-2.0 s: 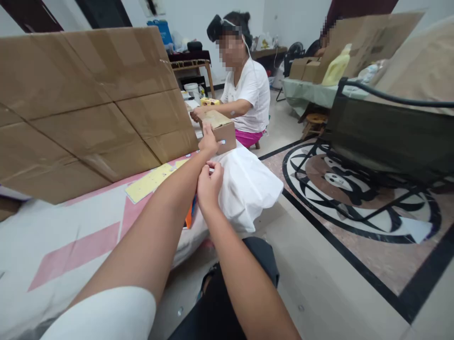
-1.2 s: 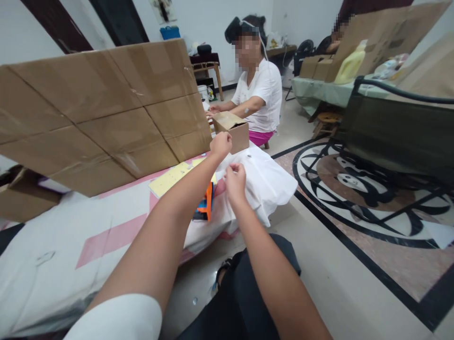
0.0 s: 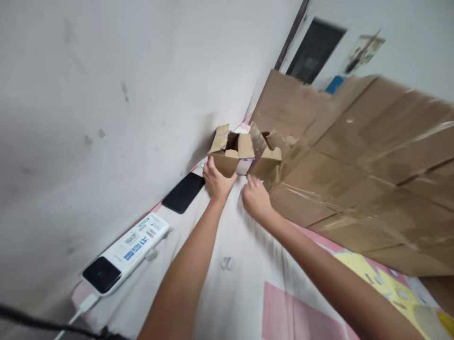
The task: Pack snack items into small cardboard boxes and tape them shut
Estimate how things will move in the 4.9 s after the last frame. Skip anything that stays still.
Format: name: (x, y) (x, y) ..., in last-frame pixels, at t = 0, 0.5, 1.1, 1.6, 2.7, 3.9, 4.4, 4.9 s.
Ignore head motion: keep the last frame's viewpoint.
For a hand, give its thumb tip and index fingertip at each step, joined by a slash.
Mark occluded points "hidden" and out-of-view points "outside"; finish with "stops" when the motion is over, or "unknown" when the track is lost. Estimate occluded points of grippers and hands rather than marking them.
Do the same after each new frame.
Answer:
small brown cardboard box: (228, 154) (228, 154) (233, 165) (240, 183) (304, 295) outside outside (314, 337)
purple soft packet: (245, 166) (278, 198) (367, 282) (368, 326) (389, 336) outside outside (412, 334)
right hand: (247, 192)/(245, 187) (235, 165)/(241, 162) (406, 318)/(375, 305) outside outside/(389, 314) outside unknown

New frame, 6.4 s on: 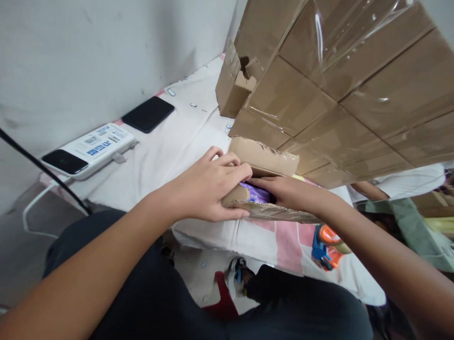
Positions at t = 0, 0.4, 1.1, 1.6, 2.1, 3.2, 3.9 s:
small brown cardboard box: (266, 184) (268, 179) (267, 178) (268, 168) (271, 161) (265, 164) (294, 223)
purple soft packet: (257, 194) (258, 183) (289, 181) (283, 159) (280, 147) (268, 162) (268, 162)
left hand: (247, 212)/(245, 184) (242, 206)/(239, 186) (246, 195)/(240, 192) (242, 168)/(248, 164) (241, 163)/(243, 169) (244, 163)/(245, 163) (270, 211)/(272, 170)
right hand: (263, 202)/(243, 182) (270, 192)/(256, 166) (289, 155)/(292, 169) (276, 129)/(286, 149) (271, 125)/(286, 137) (289, 167)/(291, 150) (347, 245)/(338, 213)

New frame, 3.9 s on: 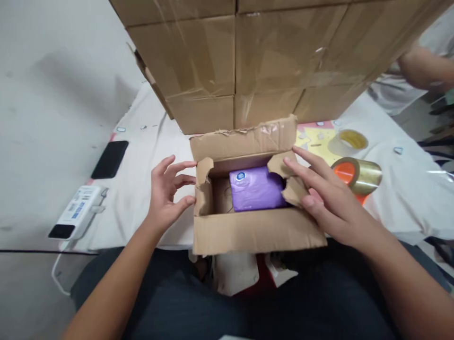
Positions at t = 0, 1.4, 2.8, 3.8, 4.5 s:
small brown cardboard box: (252, 194) (253, 189) (219, 180) stops
orange and blue tape dispenser: (355, 179) (355, 179) (302, 244) (371, 195) (373, 196)
strip of clear tape: hidden hidden hidden (435, 302) (404, 307)
left hand: (197, 200)/(176, 158) (219, 212)/(220, 202) (321, 259)/(332, 211) outside/(415, 299) (401, 310)/(363, 277)
right hand: (299, 199)/(284, 160) (389, 161)/(362, 159) (394, 282)/(342, 256) outside outside

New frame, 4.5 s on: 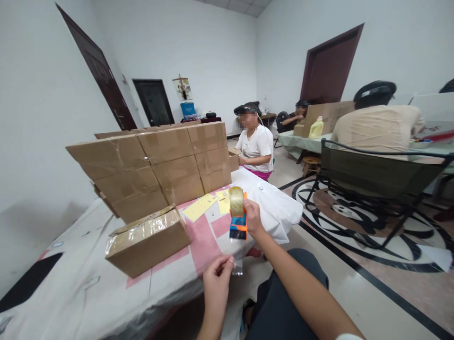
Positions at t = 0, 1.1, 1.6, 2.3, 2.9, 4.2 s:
orange and blue tape dispenser: (238, 212) (241, 206) (242, 210) (246, 208) (245, 211) hidden
right hand: (244, 200)/(245, 211) (241, 203)/(239, 202) (245, 198)/(241, 205) (243, 204)/(245, 210) (256, 194)/(248, 204) unknown

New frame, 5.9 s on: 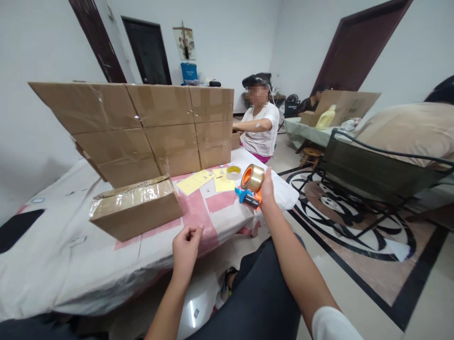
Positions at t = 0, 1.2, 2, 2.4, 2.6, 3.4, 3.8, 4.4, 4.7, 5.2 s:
small brown cardboard box: (136, 209) (136, 209) (142, 200) (140, 199) (139, 198) (137, 199) (136, 200) (142, 200) stops
orange and blue tape dispenser: (250, 185) (233, 189) stops
strip of clear tape: (216, 217) (185, 214) (119, 183) (132, 189) (133, 188) (143, 189) (145, 188) (147, 191) stops
left hand: (202, 226)/(199, 236) (180, 223)/(181, 220) (132, 215)/(135, 194) (130, 214)/(133, 195) (130, 213)/(135, 193) (139, 218)/(148, 205) (140, 223)/(148, 212) (143, 225)/(150, 214) (144, 225)/(151, 215) (149, 214)/(149, 198)
right hand: (267, 165)/(253, 171) (188, 204)/(190, 210) (121, 179)/(129, 167) (131, 185)/(136, 175) (135, 185)/(136, 173) (142, 182)/(140, 170) (144, 177)/(145, 180) (147, 177)/(149, 180) (149, 178)/(152, 178) (151, 182)/(154, 180)

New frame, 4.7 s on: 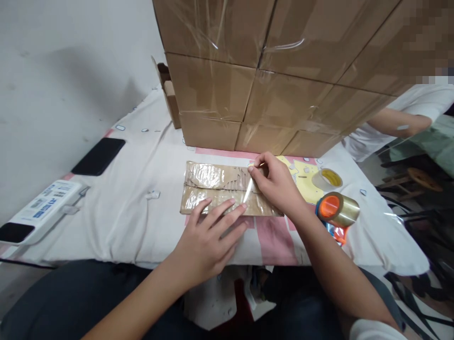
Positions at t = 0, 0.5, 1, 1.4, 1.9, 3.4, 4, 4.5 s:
small brown cardboard box: (228, 191) (229, 193) (230, 195) (226, 196) (225, 203) (424, 202) (363, 157) (367, 153)
left hand: (237, 240)/(246, 227) (245, 226)/(250, 203) (243, 218)/(254, 206) (260, 213)/(257, 196) (258, 217)/(252, 200) (240, 223)/(240, 214) unknown
right hand: (252, 167)/(255, 169) (249, 172)/(251, 169) (250, 171)/(249, 171) (250, 171)/(248, 170) (248, 173)/(250, 169) (417, 220)/outside (359, 171)/(396, 165) (362, 159)/(408, 155)

